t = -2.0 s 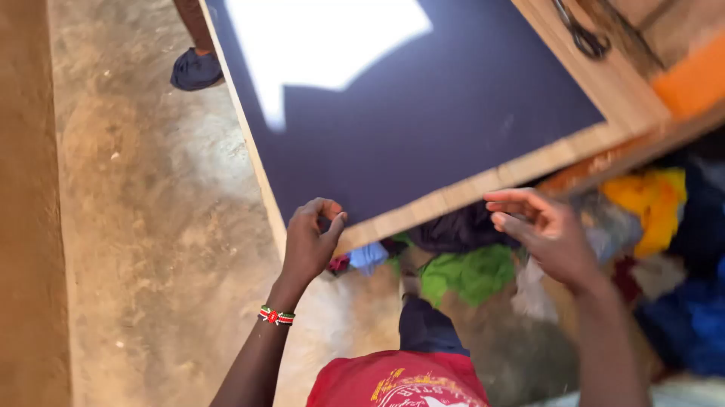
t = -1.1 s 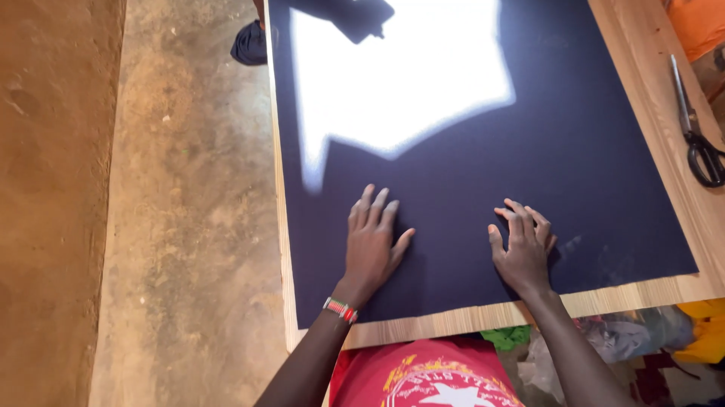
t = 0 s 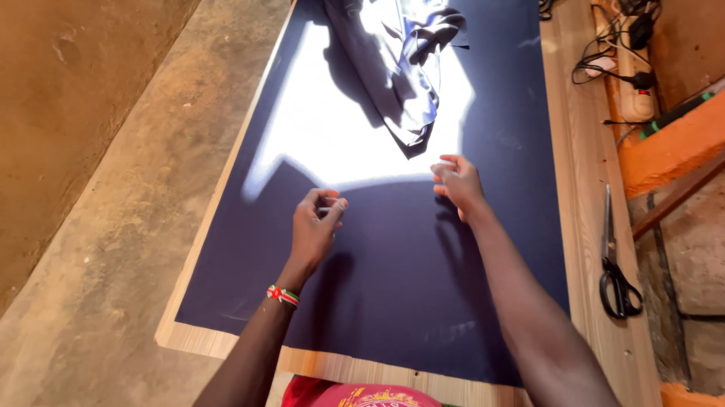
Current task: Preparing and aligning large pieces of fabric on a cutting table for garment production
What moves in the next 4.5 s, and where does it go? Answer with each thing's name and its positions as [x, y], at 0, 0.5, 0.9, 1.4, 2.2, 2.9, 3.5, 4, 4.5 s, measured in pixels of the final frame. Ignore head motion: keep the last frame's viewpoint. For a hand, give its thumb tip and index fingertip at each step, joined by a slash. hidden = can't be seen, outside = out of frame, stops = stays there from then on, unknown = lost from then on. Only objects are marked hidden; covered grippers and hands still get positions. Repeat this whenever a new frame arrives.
navy fabric piece with chalk markings: [394, 59] [398, 24] outside [338, 48] [317, 116] [287, 134] [287, 134] [265, 115] [218, 109]
left hand: [344, 202]/[337, 198] [299, 205]/[303, 206] [321, 183]/[322, 185] [334, 170]/[341, 183] [337, 217]/[338, 227] [316, 223]/[318, 241] [298, 242]/[291, 255] [283, 213]/[292, 218] [270, 213]/[279, 216]
right hand: [433, 165]/[442, 158] [419, 106]/[433, 103] [401, 101]/[408, 104] [335, 210]/[340, 209] [326, 247]/[345, 256] [339, 240]/[340, 236] [342, 251]/[339, 254] [293, 227]/[309, 220] [269, 232]/[275, 225]

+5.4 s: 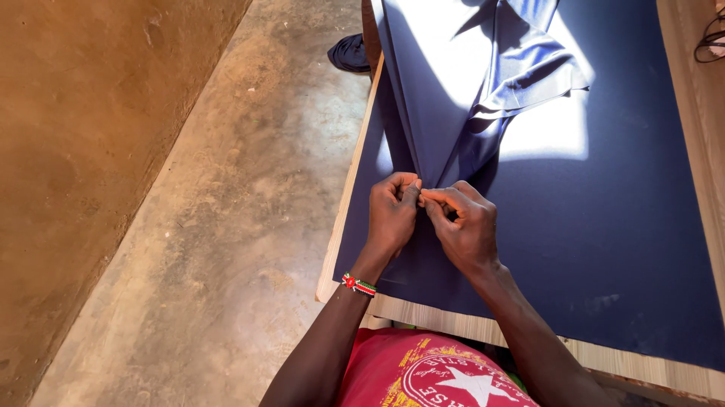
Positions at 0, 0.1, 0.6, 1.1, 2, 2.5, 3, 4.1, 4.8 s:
navy fabric piece with chalk markings: [470, 74] [466, 75] [463, 60] [476, 27] [460, 6] [497, 65] [546, 108] [553, 172] [553, 191]
left hand: [417, 179]/[425, 183] [413, 180]/[421, 185] [407, 167]/[406, 167] [379, 164]/[379, 167] [256, 123]/[251, 128] [294, 149]/[294, 156] [340, 181]/[340, 187] [347, 237]/[341, 242] [347, 251]/[343, 259]
right hand: [429, 197]/[424, 188] [425, 196]/[420, 189] [436, 195]/[435, 185] [598, 96]/[598, 94] [640, 117]/[646, 125] [712, 192]/[713, 194] outside outside outside

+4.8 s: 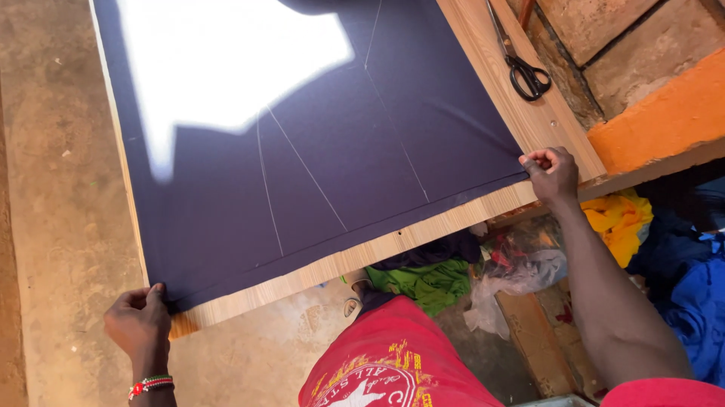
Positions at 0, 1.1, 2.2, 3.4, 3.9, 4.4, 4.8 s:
navy fabric piece with chalk markings: [300, 119] [310, 161] [311, 165] [293, 109] [290, 113] [283, 107] [286, 106]
left hand: [157, 285]/[158, 294] [156, 303]/[148, 310] [161, 308]/[151, 318] [167, 319]/[152, 311] stops

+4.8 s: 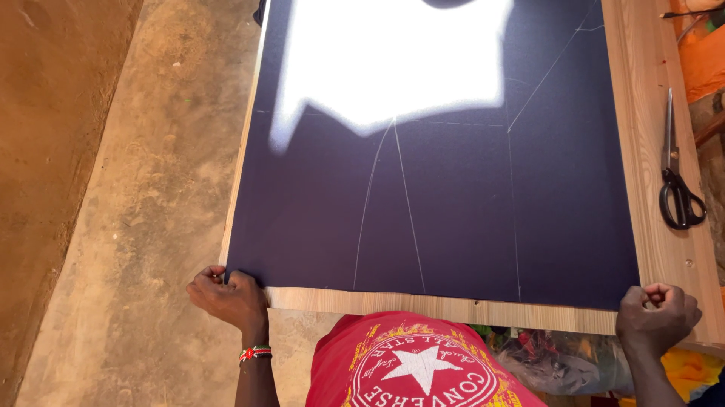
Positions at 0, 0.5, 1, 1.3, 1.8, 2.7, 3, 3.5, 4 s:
navy fabric piece with chalk markings: [433, 145] [432, 138] [433, 134] [434, 127] [433, 140] stops
left hand: [230, 292]/[222, 277] [227, 281]/[223, 268] [350, 162]/[319, 134] [359, 166]/[324, 133] [362, 164]/[327, 137] [363, 164]/[327, 137] [361, 167]/[325, 137] stops
right hand: [645, 294]/[650, 295] [644, 296]/[648, 295] [641, 294]/[642, 294] [642, 282]/[653, 296] [516, 171]/[552, 148] [541, 172]/[583, 160] [538, 176]/[582, 160] stops

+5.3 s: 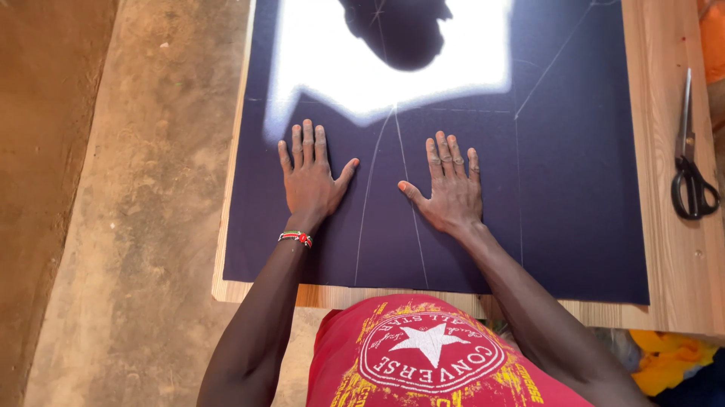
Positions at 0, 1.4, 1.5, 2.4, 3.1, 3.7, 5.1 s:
left hand: [358, 160]/[320, 129] [334, 189]/[297, 161] [333, 189]/[296, 161] [337, 191]/[301, 161] stops
right hand: [399, 186]/[429, 141] [394, 186]/[425, 142] [394, 186]/[424, 143] [413, 205]/[449, 160] [429, 223]/[468, 181] [427, 224]/[468, 183] [546, 185]/[528, 206]

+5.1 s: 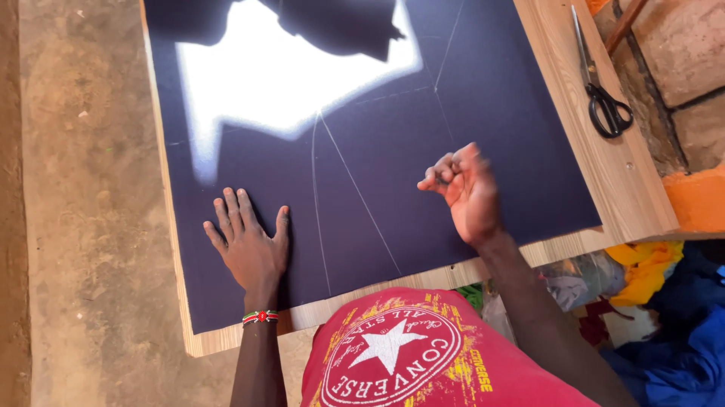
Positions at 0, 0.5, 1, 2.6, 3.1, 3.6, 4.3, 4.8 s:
right hand: [468, 147]/[461, 171] [520, 139]/[493, 176] [474, 173]/[496, 152] [539, 180]/[561, 175] unknown

